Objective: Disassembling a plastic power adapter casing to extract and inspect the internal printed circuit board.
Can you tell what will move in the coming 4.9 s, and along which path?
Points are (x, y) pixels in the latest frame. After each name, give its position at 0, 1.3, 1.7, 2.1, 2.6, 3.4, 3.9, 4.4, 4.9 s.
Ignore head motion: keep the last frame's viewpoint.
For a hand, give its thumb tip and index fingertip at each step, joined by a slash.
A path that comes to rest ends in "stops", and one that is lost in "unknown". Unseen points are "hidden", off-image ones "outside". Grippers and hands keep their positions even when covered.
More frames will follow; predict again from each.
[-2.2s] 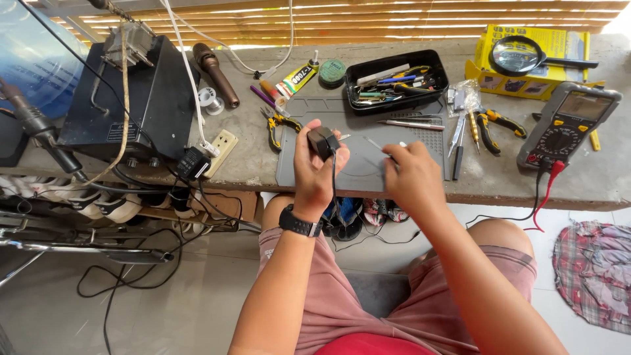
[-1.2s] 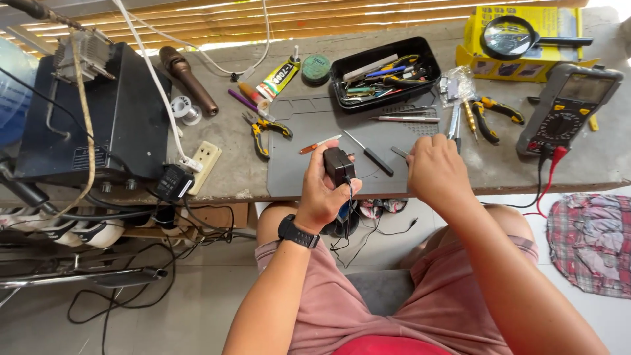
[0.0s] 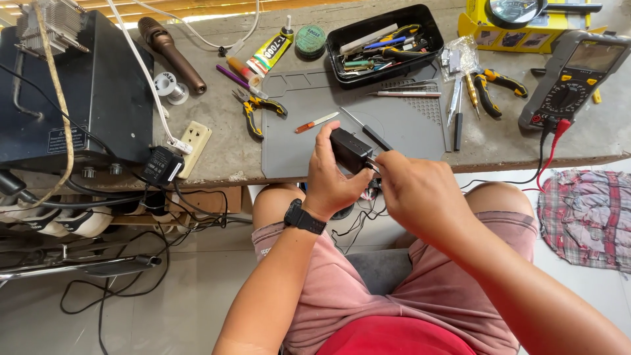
black power adapter with circuit board: (351, 149) (348, 153) (345, 148) (345, 147) (352, 149) (350, 152) (343, 151) (344, 153) (341, 139)
small flat silver wrench: (374, 166) (370, 167) (367, 156) (364, 154) (380, 154) (372, 158) (361, 160) (361, 162) (365, 154)
left hand: (369, 167)/(336, 124) (367, 172)/(345, 127) (362, 167)/(342, 125) (360, 163)/(341, 126) (371, 159)/(350, 122) (370, 163)/(353, 132) (365, 166)/(349, 134) (366, 168)/(349, 140) (363, 168)/(327, 105)
right hand: (385, 170)/(384, 172) (379, 161)/(381, 168) (375, 155)/(374, 161) (372, 149)/(367, 159) (394, 164)/(384, 176) (386, 160)/(380, 173) (378, 163)/(378, 172) (377, 164)/(376, 171) (381, 151)/(377, 159)

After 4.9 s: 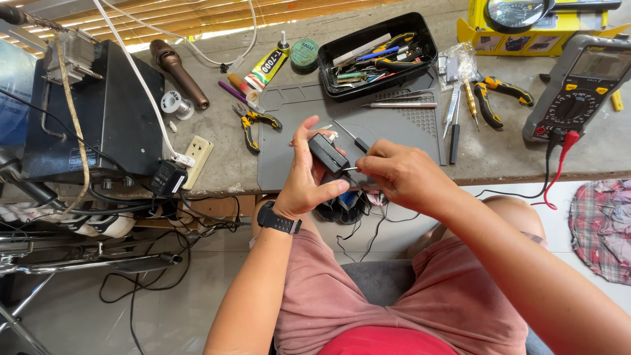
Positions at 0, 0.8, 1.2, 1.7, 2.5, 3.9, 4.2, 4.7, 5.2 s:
black power adapter with circuit board: (328, 155) (325, 160) (316, 160) (315, 164) (322, 175) (335, 188) (349, 205) (346, 165) (359, 157)
small flat silver wrench: (352, 170) (356, 173) (349, 173) hidden hidden (362, 204) (375, 220) (374, 207) (373, 196)
black-handled screwdriver: (357, 141) (357, 141) (357, 141) (354, 131) (355, 190) (371, 198) (365, 207) (373, 190) (380, 169)
left hand: (350, 184)/(316, 121) (355, 176)/(317, 135) (344, 179)/(310, 142) (342, 182)/(310, 144) (347, 186)/(318, 153) (355, 204)/(340, 165) (369, 233)/(360, 183) (373, 192)/(348, 139) (371, 198)/(364, 132)
right hand: (369, 167)/(365, 175) (368, 168)/(363, 168) (403, 145)/(398, 141) (363, 139)/(361, 134) (372, 195)/(355, 188) (379, 200)/(365, 199) (375, 210)/(366, 211) (389, 189)/(372, 184) (388, 171)/(384, 172)

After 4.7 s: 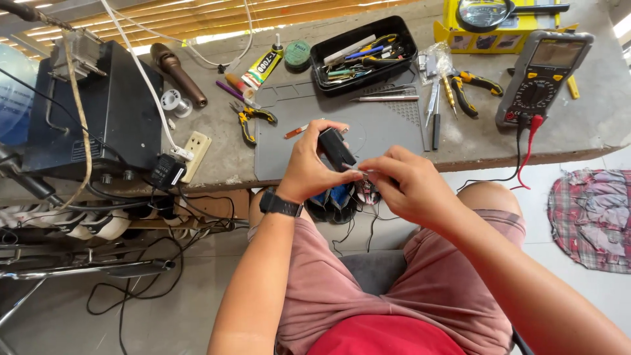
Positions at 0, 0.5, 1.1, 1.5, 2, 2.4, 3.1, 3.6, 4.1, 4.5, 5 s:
black power adapter with circuit board: (336, 150) (348, 144) (348, 143) (348, 144) (346, 144) (343, 142) (345, 141) (345, 142) stops
small flat silver wrench: (363, 189) (362, 180) (365, 180) (367, 181) (367, 179) (364, 176) (366, 172) (366, 175) stops
black-handled screwdriver: (362, 172) (361, 153) hidden hidden hidden hidden hidden hidden hidden hidden hidden
left hand: (362, 174)/(338, 126) (360, 181)/(353, 121) (362, 178)/(351, 121) (361, 178)/(350, 122) (359, 175)/(348, 125) stops
right hand: (377, 171)/(361, 166) (375, 155)/(371, 157) (363, 140)/(365, 147) (360, 140)/(365, 149) (364, 136)/(367, 144) (369, 141)/(348, 142) (376, 143)/(354, 144) (382, 154)/(353, 144) (374, 144)/(363, 148) (373, 143)/(361, 147) (372, 152)/(354, 149)

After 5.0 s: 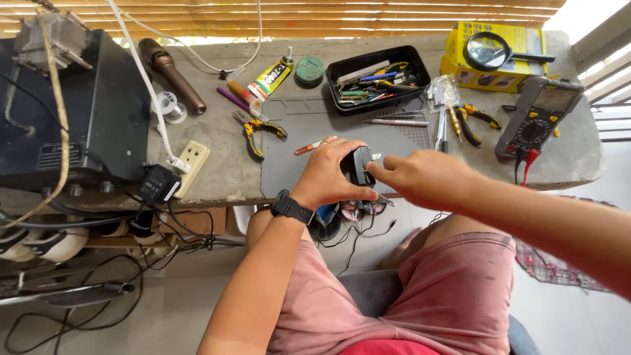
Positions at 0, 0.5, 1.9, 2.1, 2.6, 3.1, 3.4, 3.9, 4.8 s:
black power adapter with circuit board: (362, 167) (367, 165) (371, 163) (371, 163) (370, 165) (368, 165) (369, 162) (393, 181) (405, 190)
small flat silver wrench: (385, 200) (382, 202) (394, 193) (398, 194) (394, 193) (401, 184) (398, 155) (411, 159) (411, 159)
black-handled screwdriver: hidden hidden (414, 142) (398, 147) (420, 148) stops
left hand: (378, 199)/(365, 148) (379, 199)/(367, 146) (380, 196)/(372, 144) (383, 196)/(373, 144) (382, 196)/(371, 145) (377, 198)/(367, 143) (379, 188)/(363, 137) (406, 206)/(395, 155) (401, 222)/(395, 162)
right hand: (399, 176)/(378, 172) (395, 175)/(375, 168) (413, 144)/(417, 145) (393, 147)/(396, 143) (389, 199)/(387, 191) (404, 192)/(404, 191) (403, 155)/(403, 146) (412, 180)/(399, 150) (409, 189)/(388, 169)

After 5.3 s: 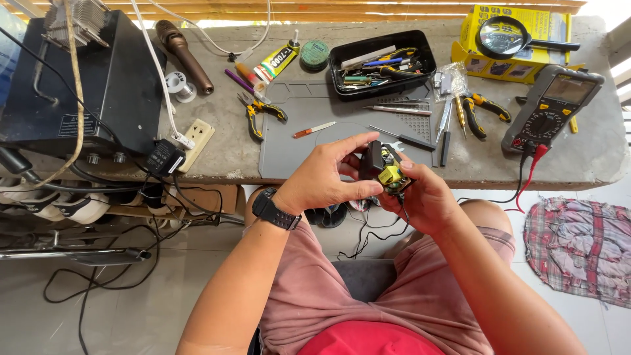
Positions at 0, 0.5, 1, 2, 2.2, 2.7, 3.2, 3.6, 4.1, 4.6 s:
black power adapter with circuit board: (391, 173) (387, 167) (388, 163) (376, 134) (375, 135) (373, 134) stops
black plastic adapter cover: (371, 161) (361, 146) (349, 138) (325, 138) (326, 139) (322, 138) (322, 139) (268, 115) (299, 103) (275, 111)
left hand: (379, 190)/(377, 135) (355, 147)/(368, 131) (329, 126)/(363, 127) (308, 130)/(317, 124) (309, 132)/(317, 125) (318, 141)/(310, 117) (317, 141)/(307, 114) (278, 128)/(253, 107) (308, 116)/(288, 98) (288, 124)/(260, 108)
right hand: (404, 166)/(378, 151) (406, 156)/(371, 167) (405, 148)/(371, 163) (391, 131)/(370, 134) (390, 132)/(368, 130) stops

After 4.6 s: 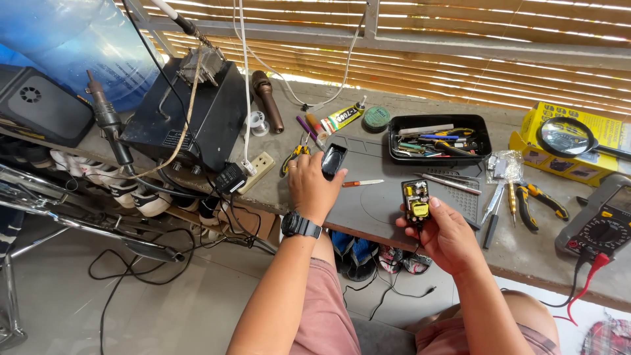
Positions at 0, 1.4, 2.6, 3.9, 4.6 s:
black power adapter with circuit board: (416, 200) (418, 200) (416, 199) (402, 182) (377, 175)
left hand: (342, 173)/(320, 155) (348, 199)/(366, 216) (310, 265)/(328, 240) (382, 169)/(403, 163) (363, 165)/(374, 151)
right hand: (433, 202)/(413, 195) (435, 202)/(414, 197) (433, 199)/(414, 197) (418, 180)/(400, 181) (395, 206)/(396, 192)

